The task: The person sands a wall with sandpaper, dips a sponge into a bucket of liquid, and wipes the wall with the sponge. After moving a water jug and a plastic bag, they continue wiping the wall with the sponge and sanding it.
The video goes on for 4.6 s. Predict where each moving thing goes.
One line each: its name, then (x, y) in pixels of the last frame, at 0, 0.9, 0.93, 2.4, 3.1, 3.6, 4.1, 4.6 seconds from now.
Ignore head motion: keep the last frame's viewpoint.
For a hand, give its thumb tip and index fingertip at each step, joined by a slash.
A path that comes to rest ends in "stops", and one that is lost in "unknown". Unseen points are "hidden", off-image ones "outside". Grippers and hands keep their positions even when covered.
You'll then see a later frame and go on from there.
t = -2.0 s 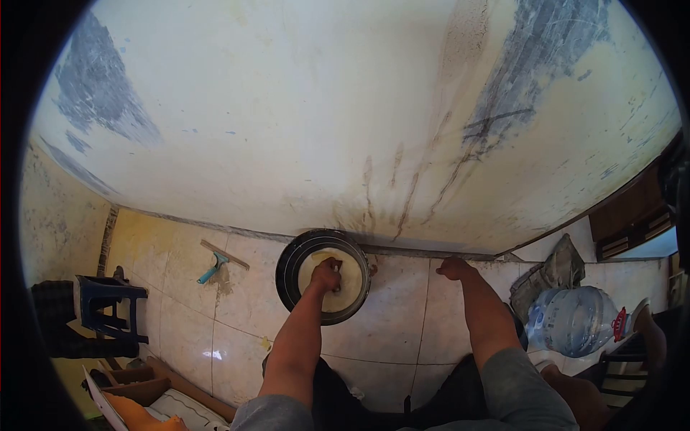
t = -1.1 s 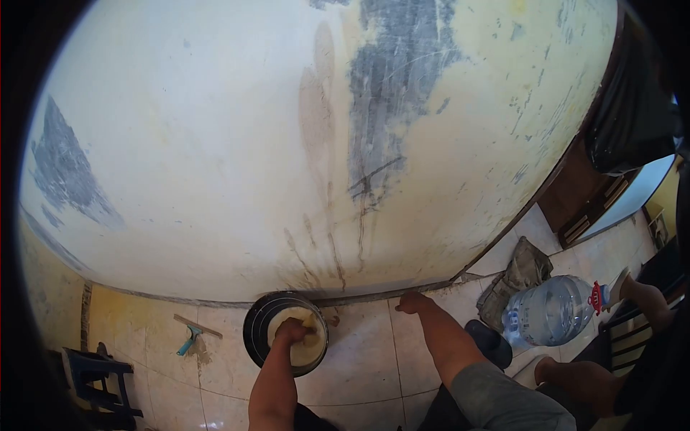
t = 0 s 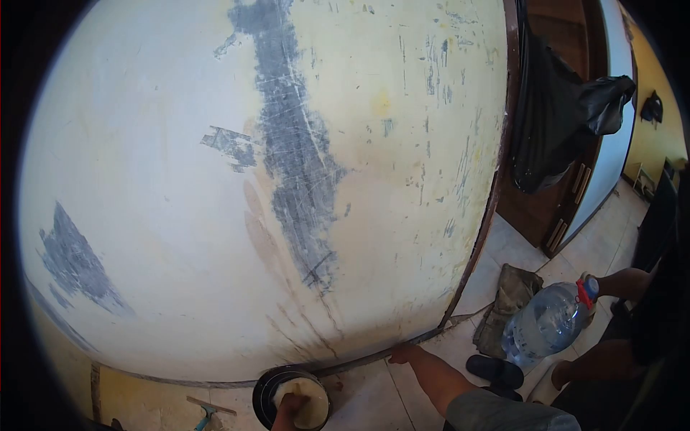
yellow sponge cloth: (298, 395) hidden hidden (445, 94) (142, 16) outside (382, 133) (453, 193)
left hand: (307, 403)/(298, 400) (305, 387)/(291, 383) (303, 386)/(289, 382) (183, 250)/(172, 245) (121, 171)/(87, 150) (129, 176)/(98, 150) (142, 191)/(105, 164) (135, 192)/(101, 159)
right hand: (387, 363)/(395, 356) (363, 376)/(369, 368) (361, 376)/(367, 369) (488, 83)/(453, 78) (153, 56)/(131, 18) unknown

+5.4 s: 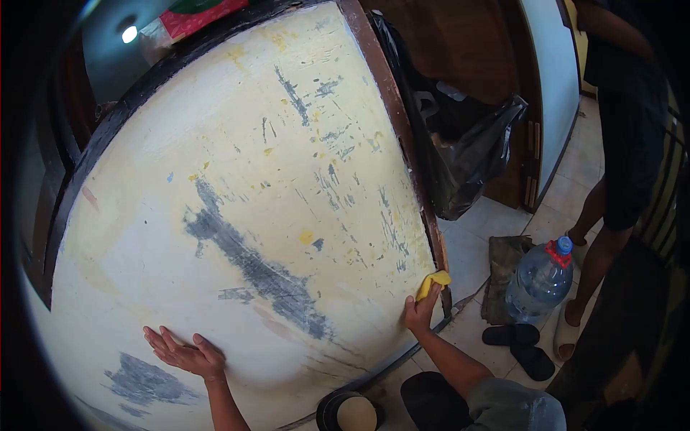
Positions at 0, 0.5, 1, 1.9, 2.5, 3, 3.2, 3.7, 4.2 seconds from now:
yellow sponge cloth: (432, 283) (339, 87) (102, 252) (193, 314) (242, 195) (275, 347) (283, 382) (371, 237) (392, 299)
left hand: (192, 335)/(158, 325) (190, 337)/(156, 327) (190, 337)/(155, 328) (186, 340)/(160, 327) (186, 352)/(167, 335) (188, 351)/(166, 335) stops
right hand: (404, 293)/(426, 275) (290, 156)/(328, 87) (127, 318)/(99, 272) (210, 328)/(184, 318) (270, 207)/(242, 201) (285, 360)/(264, 357) (298, 385)/(279, 387) (361, 255)/(363, 228) (377, 313)/(391, 297)

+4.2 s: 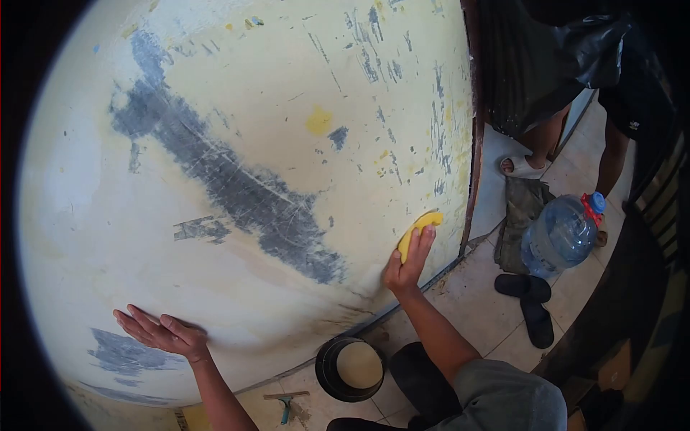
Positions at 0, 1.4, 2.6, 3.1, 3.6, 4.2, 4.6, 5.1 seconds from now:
yellow sponge cloth: (418, 232) (460, 241) (294, 187) hidden hidden (296, 193) (296, 195) (296, 188)
left hand: (159, 319)/(126, 303) (160, 321)/(126, 307) (292, 359)/(268, 357) unknown
right hand: (397, 249)/(417, 229) (451, 236)/(462, 231) (300, 225)/(266, 203) unknown

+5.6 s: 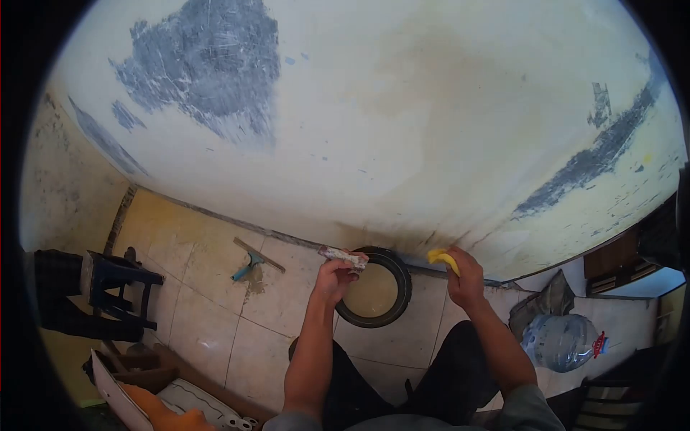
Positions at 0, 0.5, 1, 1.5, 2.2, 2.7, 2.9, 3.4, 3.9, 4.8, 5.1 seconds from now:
worn piece of sandpaper: (344, 259) (360, 265) (363, 276) (366, 266) (373, 279) (374, 285) (374, 287) (372, 279) (422, 275) (590, 243) (630, 211)
left hand: (350, 265)/(348, 259) (375, 263)/(367, 250) (368, 283)/(359, 271) (360, 265)/(359, 260) (363, 265)/(361, 263) (362, 259)/(351, 255) (356, 258)/(349, 256) (365, 275)/(364, 270) (355, 260)/(348, 259) (349, 225)/(333, 216) (514, 99)/(489, 56)
right hand: (448, 263)/(448, 251) (366, 298)/(366, 294) (367, 276)/(367, 277) (364, 261)/(363, 262) (371, 264)/(364, 271) (361, 292)/(365, 293) (366, 282)/(369, 281) (371, 272)/(366, 274) (352, 298)/(354, 293) (617, 249)/(640, 231) (608, 216)/(635, 205)

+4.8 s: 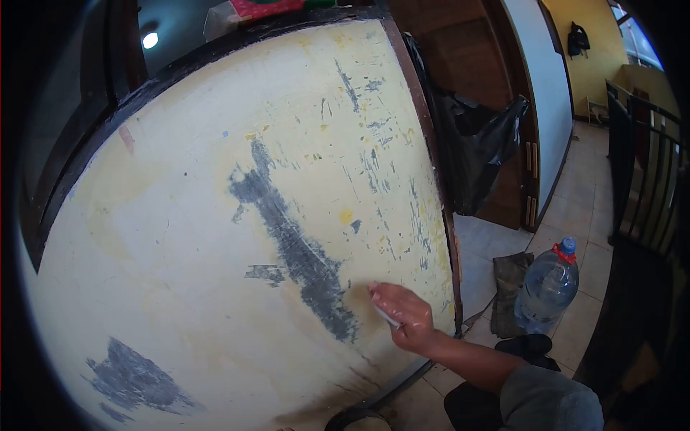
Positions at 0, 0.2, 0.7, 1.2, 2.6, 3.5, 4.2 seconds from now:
worn piece of sandpaper: (384, 309) (420, 219) (555, 356) (528, 413) (389, 413) (392, 412) (380, 420)
left hand: (276, 422)/(268, 422) (212, 354)/(192, 351) (180, 213)/(149, 199) (211, 221)/(150, 189) (349, 420)/(356, 420) (342, 428)/(341, 429) outside
right hand: (409, 281)/(393, 260) (398, 259)/(406, 221) (454, 309)/(451, 293) (533, 424)/(535, 418) (354, 415)/(355, 414) (343, 427)/(343, 422) (346, 430)/(346, 429)

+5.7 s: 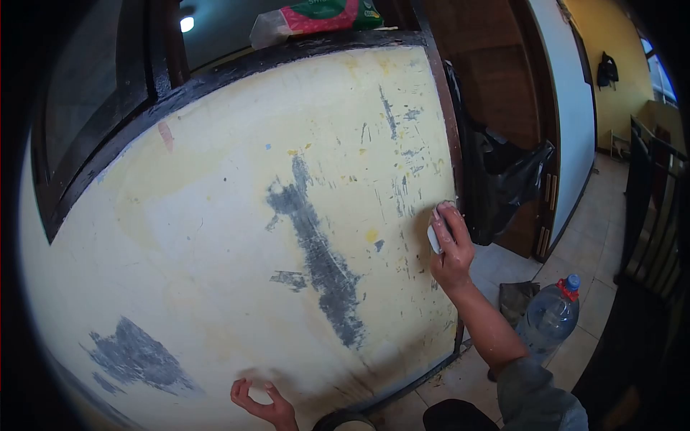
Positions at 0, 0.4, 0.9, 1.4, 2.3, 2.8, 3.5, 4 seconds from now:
worn piece of sandpaper: (440, 230) (412, 148) (406, 128) (408, 148) (409, 182) (388, 113) (337, 72) (404, 57)
left hand: (265, 384)/(248, 382) (266, 262)/(219, 236) stops
right hand: (440, 235)/(433, 214) (375, 204)/(400, 136) (359, 181)/(398, 113) unknown

